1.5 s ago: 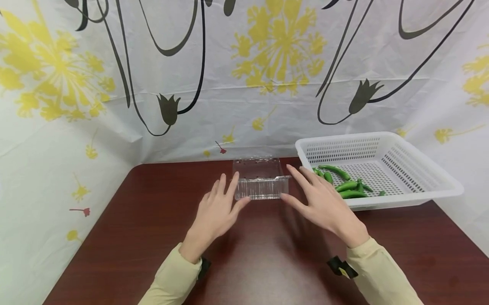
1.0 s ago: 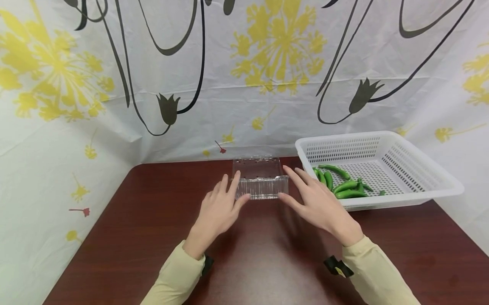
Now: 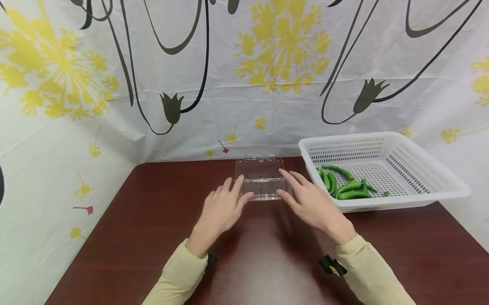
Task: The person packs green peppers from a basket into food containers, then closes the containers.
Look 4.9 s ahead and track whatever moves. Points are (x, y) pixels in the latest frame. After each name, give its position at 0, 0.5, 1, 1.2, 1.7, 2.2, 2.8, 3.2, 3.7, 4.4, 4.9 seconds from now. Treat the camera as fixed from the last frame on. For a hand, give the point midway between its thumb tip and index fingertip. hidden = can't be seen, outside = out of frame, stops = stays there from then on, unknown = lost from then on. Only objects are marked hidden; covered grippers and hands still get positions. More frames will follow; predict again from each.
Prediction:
left hand: (251, 185) (250, 186) (248, 188) (248, 189) (247, 190) (245, 192) (244, 194) (243, 193) (242, 193) stops
right hand: (284, 180) (285, 184) (285, 186) (286, 188) (286, 192) (287, 196) (285, 198) (284, 200) (283, 202) (283, 205) (283, 207)

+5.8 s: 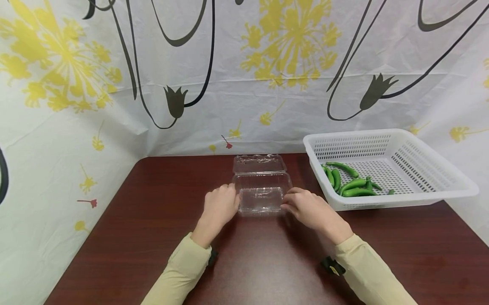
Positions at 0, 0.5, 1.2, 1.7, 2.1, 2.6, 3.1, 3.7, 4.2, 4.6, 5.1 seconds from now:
right hand: (286, 206) (285, 199) (290, 197) (291, 198) (291, 198) (290, 198) (292, 194) (301, 187) (305, 184) (310, 181) (316, 178)

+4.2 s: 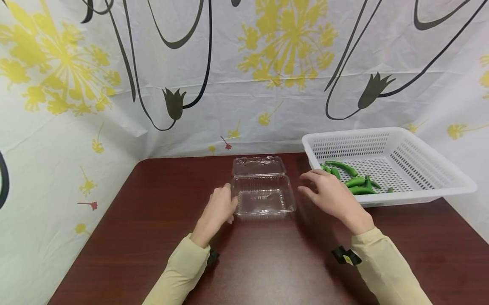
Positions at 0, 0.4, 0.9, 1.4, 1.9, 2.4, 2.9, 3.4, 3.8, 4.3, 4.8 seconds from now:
right hand: (304, 184) (309, 180) (314, 178) (320, 177) (325, 176) (333, 175) (339, 173) (349, 171) (353, 170) (356, 171) (359, 173)

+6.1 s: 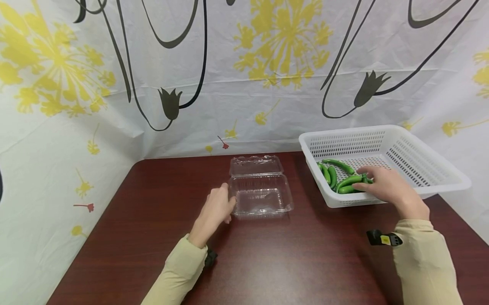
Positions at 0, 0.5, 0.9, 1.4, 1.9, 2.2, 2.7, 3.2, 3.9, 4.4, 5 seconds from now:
right hand: (358, 179) (358, 181) (358, 182) (357, 183) (358, 185) (357, 187) (357, 190) (358, 192) stops

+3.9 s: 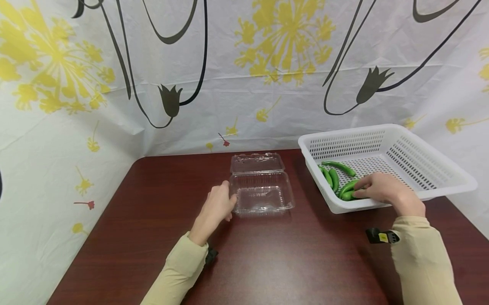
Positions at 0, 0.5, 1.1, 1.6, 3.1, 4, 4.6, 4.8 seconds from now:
green pepper: (350, 195) (350, 195) (349, 196) (349, 196) (356, 181) (356, 174) (355, 170) (355, 170)
right hand: (357, 192) (357, 192) (357, 195) (357, 196) (364, 181) (364, 175) (365, 172) (364, 171)

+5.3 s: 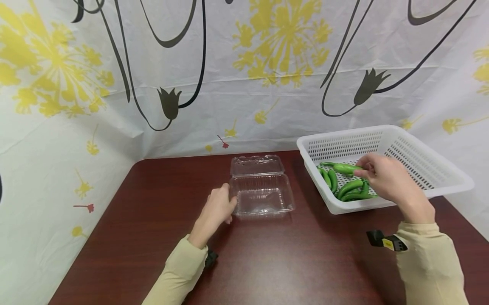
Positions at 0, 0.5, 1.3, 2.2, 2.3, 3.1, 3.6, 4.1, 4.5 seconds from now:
green pepper: (350, 169) (346, 168) (337, 169) (325, 169) (321, 170) (308, 174) (303, 174) (297, 178) (293, 180)
right hand: (360, 171) (356, 170) (344, 171) (331, 172) (327, 174) (315, 177) (309, 177) (303, 180) (299, 182)

